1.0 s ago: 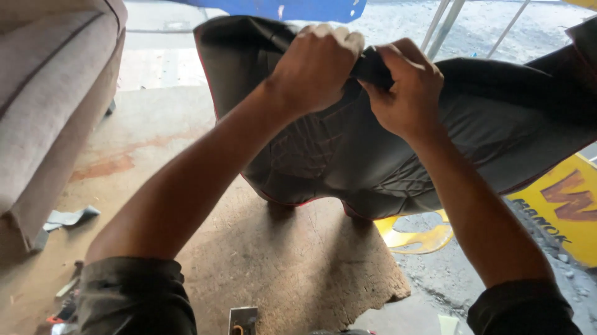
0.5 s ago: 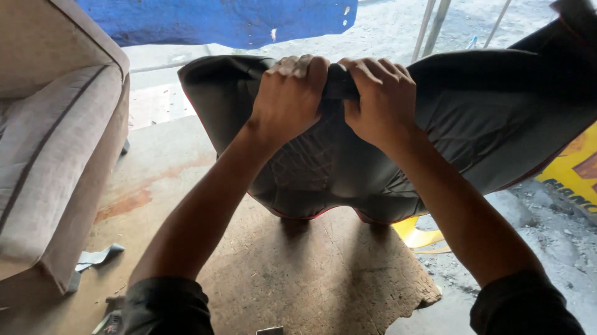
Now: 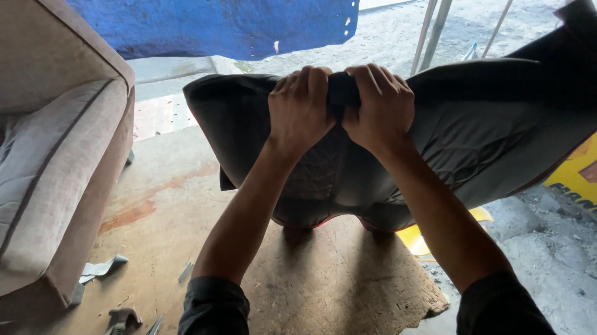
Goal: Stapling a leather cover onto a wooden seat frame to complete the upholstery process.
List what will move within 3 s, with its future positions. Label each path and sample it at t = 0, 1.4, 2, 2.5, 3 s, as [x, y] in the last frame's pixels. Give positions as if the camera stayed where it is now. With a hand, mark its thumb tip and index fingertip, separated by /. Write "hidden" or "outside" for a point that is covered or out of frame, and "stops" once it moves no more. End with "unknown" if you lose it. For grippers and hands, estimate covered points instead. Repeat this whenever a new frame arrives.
black leather seat cover with red trim: [371, 154] [373, 152] [374, 150] [363, 142] [347, 143]
left hand: [328, 83]/[328, 74] [323, 84]/[322, 84] [318, 79]/[324, 75] [331, 81]/[328, 57] [338, 84]/[326, 68]
right hand: [355, 102]/[344, 72] [348, 109]/[338, 75] [347, 95]/[350, 74] [337, 85]/[353, 86] [339, 92]/[345, 112]

